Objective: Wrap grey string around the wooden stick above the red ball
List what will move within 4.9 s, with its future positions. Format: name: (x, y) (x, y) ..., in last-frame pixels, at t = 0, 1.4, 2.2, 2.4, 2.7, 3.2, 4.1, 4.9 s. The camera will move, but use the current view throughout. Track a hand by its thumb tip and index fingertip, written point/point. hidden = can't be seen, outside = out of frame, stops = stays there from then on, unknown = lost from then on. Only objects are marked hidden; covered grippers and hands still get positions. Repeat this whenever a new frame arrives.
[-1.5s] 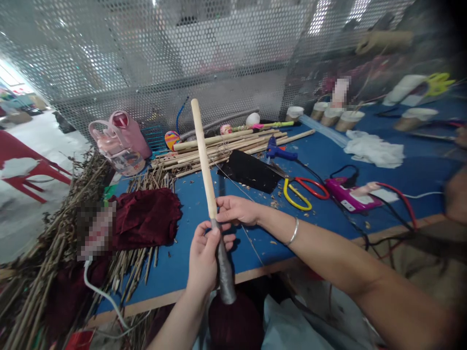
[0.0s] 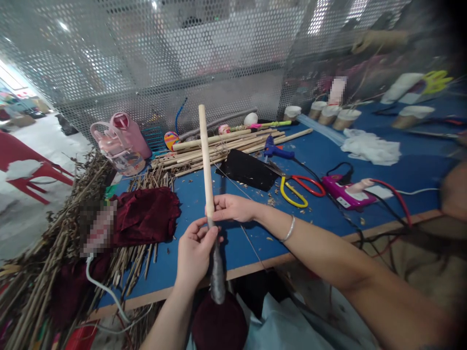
left hand: (218, 227)/(211, 220) (222, 230)/(209, 223) (222, 232)/(215, 226) (223, 227)/(224, 223) (224, 227)/(219, 226) (221, 225)/(218, 224) (214, 225)/(206, 222) (218, 227)/(213, 225)

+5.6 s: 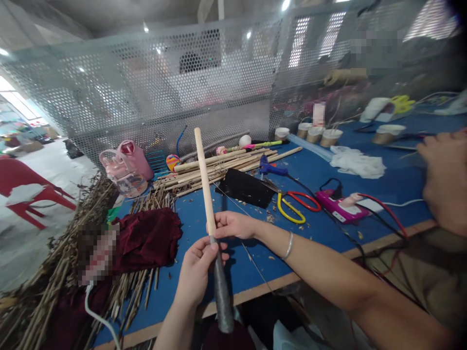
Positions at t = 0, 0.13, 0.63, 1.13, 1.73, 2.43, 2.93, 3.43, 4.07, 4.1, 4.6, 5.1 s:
wooden stick partly wrapped in grey string: (212, 230) (212, 233) (213, 232) (212, 232) (210, 234) (211, 229) (212, 230) (210, 232) (211, 236) (211, 235) (203, 233) (189, 241)
loose strand of grey string: (251, 259) (251, 258) (251, 256) (251, 260) (251, 260) (252, 257) (253, 257) (254, 258) (255, 259) (255, 258) (259, 258) (241, 272)
left hand: (219, 242)/(220, 240) (219, 243)/(219, 240) (216, 238)/(218, 237) (212, 239)/(216, 244) (214, 242)/(215, 242) (221, 242)/(216, 237) (220, 240)/(201, 227) (220, 242)/(205, 227) (215, 239)/(215, 237) (215, 239)/(215, 237) (204, 234)/(211, 235) (188, 236)/(199, 237)
right hand: (213, 237)/(209, 233) (213, 238)/(211, 233) (214, 235)/(212, 234) (215, 242)/(207, 237) (214, 239)/(204, 236) (212, 234)/(209, 232) (211, 234)/(210, 231) (211, 236)/(208, 234) (212, 240)/(207, 239) (212, 240)/(207, 239) (209, 237)/(212, 235) (290, 300)/(290, 312)

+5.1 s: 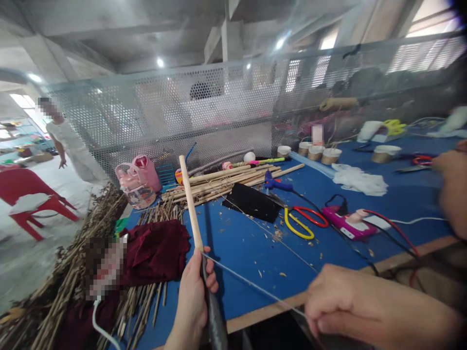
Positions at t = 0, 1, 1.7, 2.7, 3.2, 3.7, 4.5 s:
wooden stick partly wrapped in grey string: (201, 253) (197, 253) (209, 253) (219, 254) (200, 250) (209, 251) (213, 247)
loose strand of grey string: (255, 286) (244, 265) (249, 274) (250, 264) (270, 278) (245, 303) (263, 296)
left hand: (200, 248)/(210, 249) (199, 252)/(208, 251) (210, 254)/(219, 256) (219, 252)/(228, 252) (201, 248)/(209, 249) (212, 251)/(218, 249) (210, 255)/(217, 259)
right hand: (307, 314)/(308, 329) (274, 269)/(273, 282) (260, 271)/(256, 245) (264, 262)/(264, 276) (301, 312)/(301, 310) (224, 271)/(212, 228) (216, 256)/(221, 253)

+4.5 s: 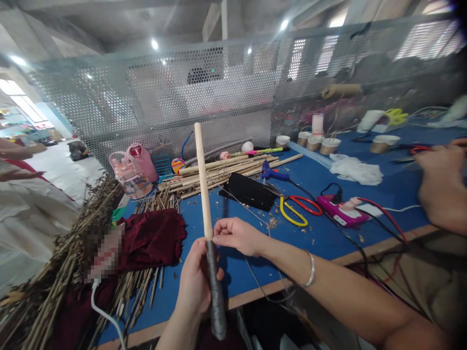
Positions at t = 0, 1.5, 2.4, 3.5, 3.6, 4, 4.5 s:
wooden stick partly wrapped in grey string: (209, 233) (219, 228) (218, 230) (219, 233) stops
loose strand of grey string: (255, 277) (257, 263) (258, 264) (260, 265) stops
left hand: (205, 240)/(212, 244) (225, 242)/(227, 242) (222, 239)/(223, 240) (225, 244)/(210, 225) (228, 247)/(210, 225) (227, 247)/(210, 226) (228, 244)/(217, 231)
right hand: (211, 241)/(216, 239) (219, 230)/(211, 231) (218, 233)/(215, 232) (220, 237)/(217, 235) (218, 237)/(216, 234) stops

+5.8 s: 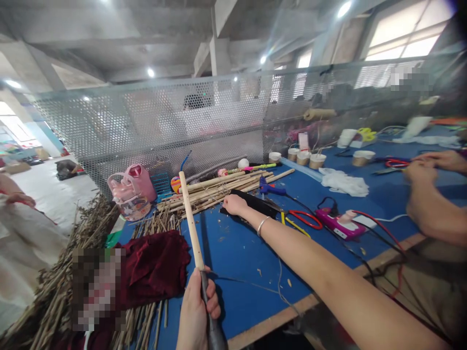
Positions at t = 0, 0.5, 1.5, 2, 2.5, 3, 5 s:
wooden stick partly wrapped in grey string: (199, 262) (199, 264) (200, 255) (194, 258) (181, 263) (187, 265) hidden
ball of grey string: hidden hidden (229, 237) (258, 237) (252, 226) (259, 203) hidden
loose strand of grey string: (278, 272) (273, 246) (280, 282) (284, 289) (275, 289) (275, 275) (258, 260)
left hand: (199, 264)/(208, 268) (200, 265)/(208, 268) (204, 270)/(214, 266) (197, 275)/(208, 278) (186, 281)/(196, 281) (191, 281)/(199, 282) unknown
right hand: (223, 205)/(225, 207) (245, 161)/(245, 169) (230, 237)/(218, 230) (254, 230)/(241, 239) (248, 239)/(248, 221) (255, 194)/(251, 193) (200, 178)/(204, 180)

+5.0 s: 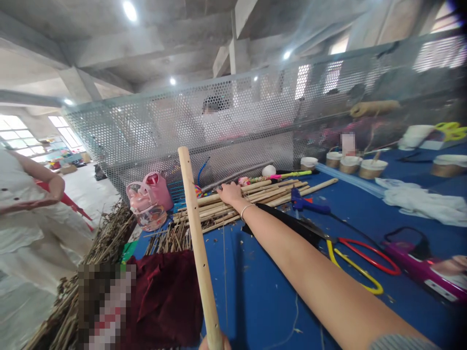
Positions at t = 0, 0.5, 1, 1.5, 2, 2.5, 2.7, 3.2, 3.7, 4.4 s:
wooden stick partly wrapped in grey string: hidden hidden hidden (245, 339) (247, 318) (246, 309) (245, 321) (248, 306) (254, 317) (251, 307)
loose strand of grey string: (296, 306) (297, 311) (263, 275) outside outside outside outside outside outside outside
right hand: (218, 189)/(223, 190) (207, 191)/(213, 194) (278, 340)/(267, 332) outside/(258, 304) (268, 337)/(269, 339) (253, 311)/(243, 300) (250, 315)/(238, 309) (252, 304)/(243, 300) (250, 313)/(247, 307) (255, 316)/(247, 307)

